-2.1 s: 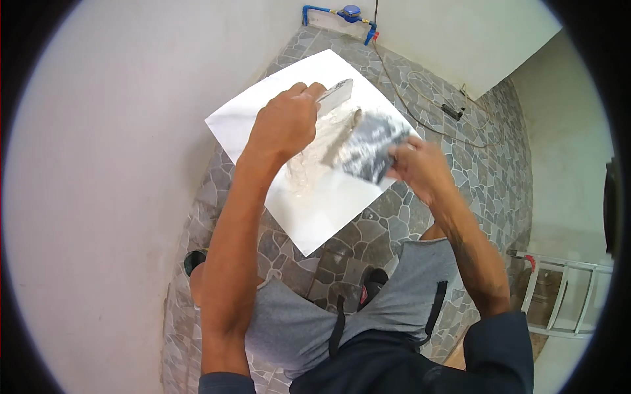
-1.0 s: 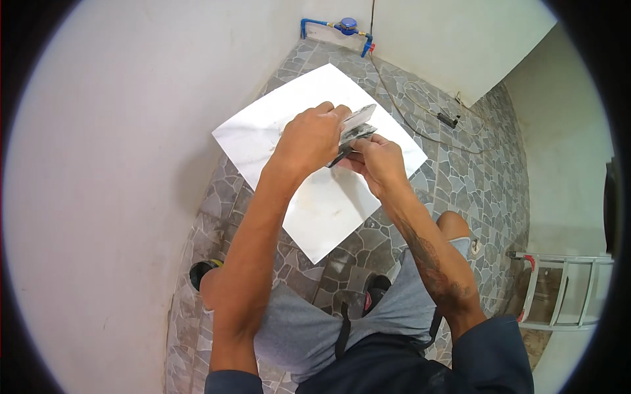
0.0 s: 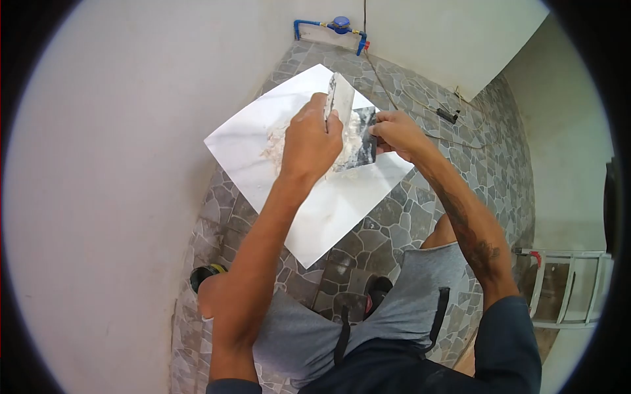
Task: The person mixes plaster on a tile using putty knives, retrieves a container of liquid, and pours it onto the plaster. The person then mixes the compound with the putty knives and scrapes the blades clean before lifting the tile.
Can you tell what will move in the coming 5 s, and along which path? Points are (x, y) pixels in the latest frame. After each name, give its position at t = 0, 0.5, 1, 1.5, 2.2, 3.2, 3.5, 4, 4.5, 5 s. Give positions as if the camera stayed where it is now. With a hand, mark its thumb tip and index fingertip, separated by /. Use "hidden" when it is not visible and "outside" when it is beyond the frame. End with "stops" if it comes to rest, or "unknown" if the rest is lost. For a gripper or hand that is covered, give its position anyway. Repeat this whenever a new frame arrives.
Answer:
wide white putty knife: (340, 102) (314, 98) (317, 108) (326, 108) (306, 110) (338, 98) (322, 93) (310, 99) (321, 132) (322, 118)
dark metal putty knife: (359, 138) (373, 134) (344, 166) (344, 133) (357, 123) (352, 126) (339, 123) (369, 113) (377, 113) (343, 110)
left hand: (332, 113)/(324, 104) (307, 107)/(302, 98) (305, 110)/(303, 100) (322, 123)/(316, 112) (297, 107)/(289, 106) (338, 114)/(328, 108) (324, 112)/(315, 105) (299, 115)/(295, 107) (290, 144)/(307, 129) (284, 139)/(291, 123)
right hand: (369, 129)/(363, 129) (389, 129)/(385, 130) (358, 161)/(353, 160) (358, 125)/(356, 127) (364, 112)/(359, 113) (353, 112)/(350, 119) (350, 118)/(348, 126) (391, 101)/(394, 108) (421, 119)/(405, 106) (368, 111)/(348, 105)

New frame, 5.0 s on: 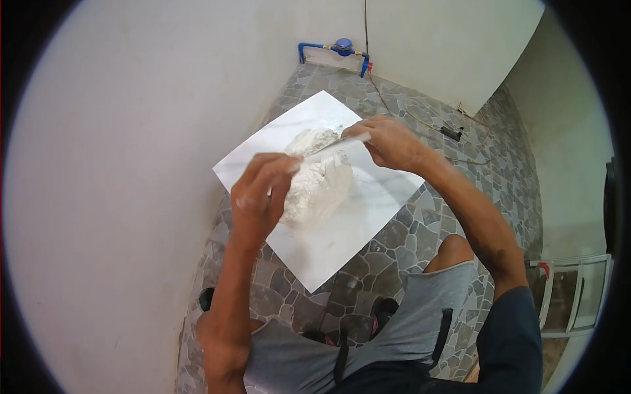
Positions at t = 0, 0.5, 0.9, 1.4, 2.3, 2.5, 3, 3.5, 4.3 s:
wide white putty knife: (323, 153) (313, 151) (303, 144) (312, 145) (284, 153) (283, 156) (334, 135) (316, 158) (315, 135)
dark metal putty knife: (345, 140) (344, 143) (408, 167) (349, 195) (385, 146) (355, 148) (346, 141) (344, 105) (342, 133)
left hand: (288, 173)/(294, 159) (295, 161)/(297, 148) (285, 154)/(286, 140) (298, 155)/(297, 142) (273, 149)/(271, 144) (271, 151)/(267, 148) (332, 140)/(325, 142) (310, 159)/(300, 165) (318, 137)/(309, 147)
right hand: (369, 140)/(350, 135) (374, 143)/(359, 132) (424, 157)/(424, 159) (363, 185)/(363, 189) (391, 133)/(390, 137) (363, 134)/(361, 138) (347, 132)/(345, 135) (343, 94)/(342, 98) (339, 112)/(346, 110)

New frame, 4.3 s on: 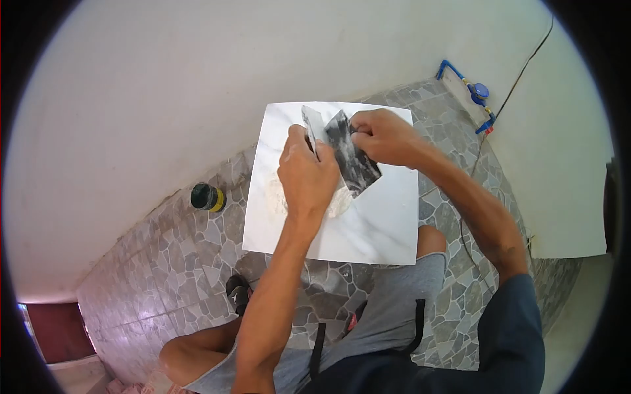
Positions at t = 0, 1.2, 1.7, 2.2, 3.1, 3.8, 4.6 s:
wide white putty knife: (319, 138) (265, 197) (255, 211) (243, 222) (219, 241) (221, 236) (309, 158)
dark metal putty knife: (352, 155) (323, 182) (334, 110) (282, 152) (251, 162) (290, 190) (356, 151)
left hand: (319, 141)/(307, 144) (251, 197)/(249, 201) (239, 214)/(238, 217) (228, 226)/(227, 228) (202, 249)/(202, 248) (203, 246)/(203, 242) (306, 165)/(297, 166)
right hand: (365, 134)/(374, 137) (351, 175)/(338, 177) (333, 89)/(331, 89) (273, 137)/(267, 141) (238, 146)/(229, 155) (290, 160)/(284, 176) (366, 134)/(382, 137)

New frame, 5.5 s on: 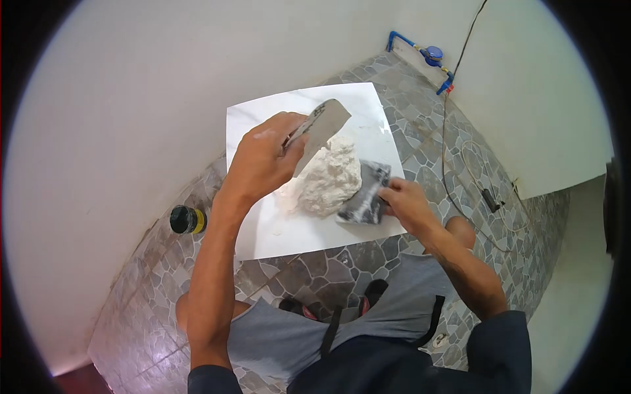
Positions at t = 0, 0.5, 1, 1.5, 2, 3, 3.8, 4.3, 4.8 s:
wide white putty knife: (319, 130) (325, 124) (270, 118) (257, 120) (246, 117) (235, 121) (229, 120) (225, 120) (220, 121)
dark metal putty knife: (365, 193) (340, 150) (321, 148) (324, 179) (316, 151) (292, 145) (292, 144) (299, 164) (316, 154)
left hand: (305, 135)/(302, 121) (309, 140)/(310, 126) (256, 109)/(257, 103) (242, 109)/(244, 103) (232, 106)/(235, 101) (220, 112)/(221, 110) (213, 110)/(214, 107) (208, 111)/(211, 105) (202, 113)/(205, 108)
right hand: (381, 189)/(379, 191) (354, 142)/(355, 150) (356, 159)/(347, 153) (344, 187)/(344, 182) (334, 156)/(333, 152) (315, 149)/(315, 148) (316, 143)/(316, 142) (318, 162)/(323, 162) (337, 145)/(329, 145)

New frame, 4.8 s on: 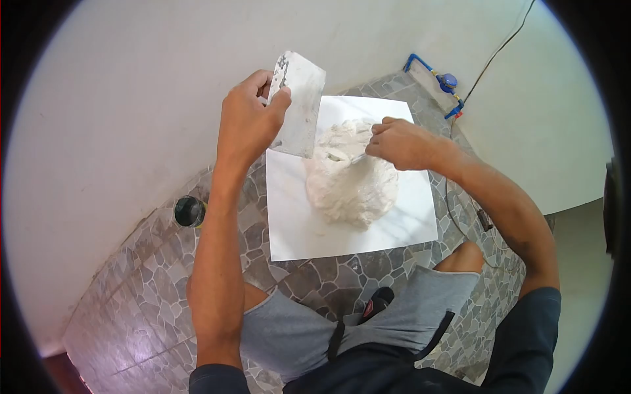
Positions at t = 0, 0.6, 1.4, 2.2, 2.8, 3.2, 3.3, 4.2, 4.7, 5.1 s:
wide white putty knife: (298, 104) (296, 107) (299, 105) (318, 114) (321, 120) (364, 124) (374, 127) (334, 117) (360, 121) (364, 117)
dark metal putty knife: (365, 158) (353, 140) (361, 152) (364, 157) (415, 137) (391, 144) (392, 146) (376, 121) (381, 136) (402, 143)
left hand: (285, 91)/(280, 87) (284, 93)/(280, 90) (286, 91)/(283, 87) (308, 101)/(305, 97) (313, 110)/(308, 105) (358, 127)/(350, 126) (368, 131)/(361, 128) (325, 109)/(315, 111) (357, 122)/(345, 123) (358, 126)/(350, 121)
right hand: (386, 152)/(378, 151) (372, 140)/(366, 140) (383, 146)/(376, 145) (386, 170)/(385, 165) (417, 126)/(413, 126) (395, 134)/(394, 138) (394, 135)/(392, 139) (388, 112)/(383, 112) (383, 121)/(378, 119) (421, 138)/(419, 139)

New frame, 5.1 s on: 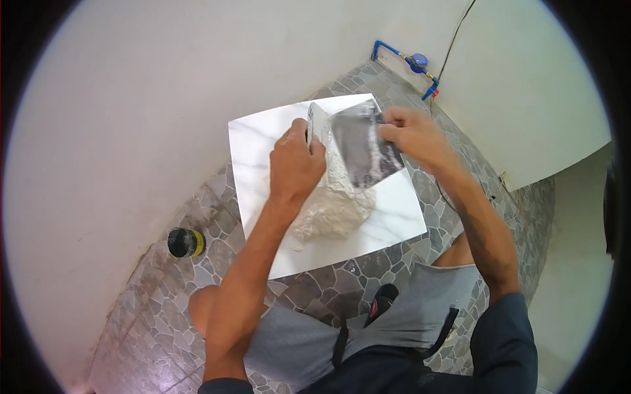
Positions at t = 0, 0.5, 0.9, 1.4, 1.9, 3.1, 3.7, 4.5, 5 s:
wide white putty knife: (319, 126) (314, 132) (339, 143) (349, 141) (330, 143) (306, 145) (336, 155) (337, 137) (318, 129)
dark metal putty knife: (367, 144) (413, 179) (380, 201) (367, 169) (351, 243) (308, 241) (337, 187) (365, 174) (399, 152)
left hand: (314, 136)/(306, 133) (304, 128)/(299, 118) (329, 152)/(327, 141) (340, 158)/(337, 146) (316, 151)/(316, 133) (285, 147)/(289, 129) (317, 163)/(323, 149) (328, 145)/(323, 133) (310, 136)/(304, 127)
right hand: (386, 135)/(385, 135) (424, 175)/(425, 177) (392, 192)/(389, 194) (389, 160)/(383, 163) (367, 245)/(361, 240) (322, 248)/(318, 244) (345, 186)/(341, 185) (376, 165)/(372, 168) (411, 147)/(411, 151)

